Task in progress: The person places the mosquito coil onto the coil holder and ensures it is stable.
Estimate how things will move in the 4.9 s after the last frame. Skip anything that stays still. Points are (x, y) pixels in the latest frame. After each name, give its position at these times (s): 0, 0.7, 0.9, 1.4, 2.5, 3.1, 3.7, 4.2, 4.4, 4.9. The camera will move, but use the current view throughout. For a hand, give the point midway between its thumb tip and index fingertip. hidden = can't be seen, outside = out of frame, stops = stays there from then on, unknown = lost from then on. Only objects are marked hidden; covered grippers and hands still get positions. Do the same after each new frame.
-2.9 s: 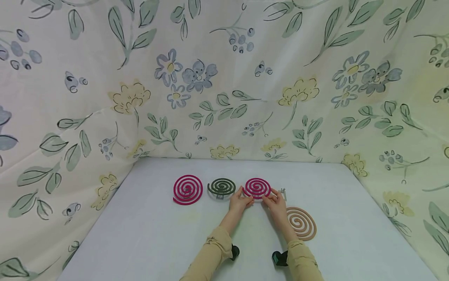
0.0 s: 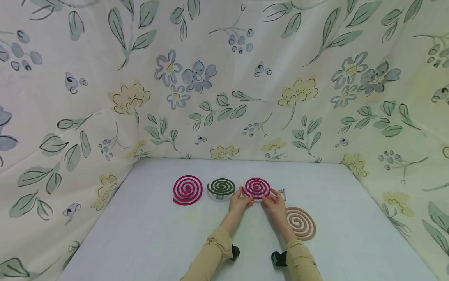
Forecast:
right hand: (267, 194) (267, 194) (267, 195) (267, 198) (267, 210) (286, 213) (308, 221) (309, 227) stops

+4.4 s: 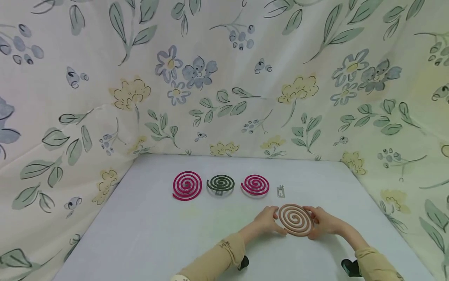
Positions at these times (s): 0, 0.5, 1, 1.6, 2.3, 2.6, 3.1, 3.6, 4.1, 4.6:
tan mosquito coil: (295, 219) (294, 219) (294, 219) (288, 214) (287, 200) (285, 199) (289, 194) (291, 185) (290, 181) (289, 185)
left hand: (283, 222) (283, 222) (283, 219) (278, 214) (277, 201) (279, 200) (281, 195) (278, 188) (280, 187) (279, 191)
right hand: (307, 224) (305, 224) (304, 225) (299, 222) (299, 205) (297, 200) (298, 196) (305, 190) (303, 189) (302, 193)

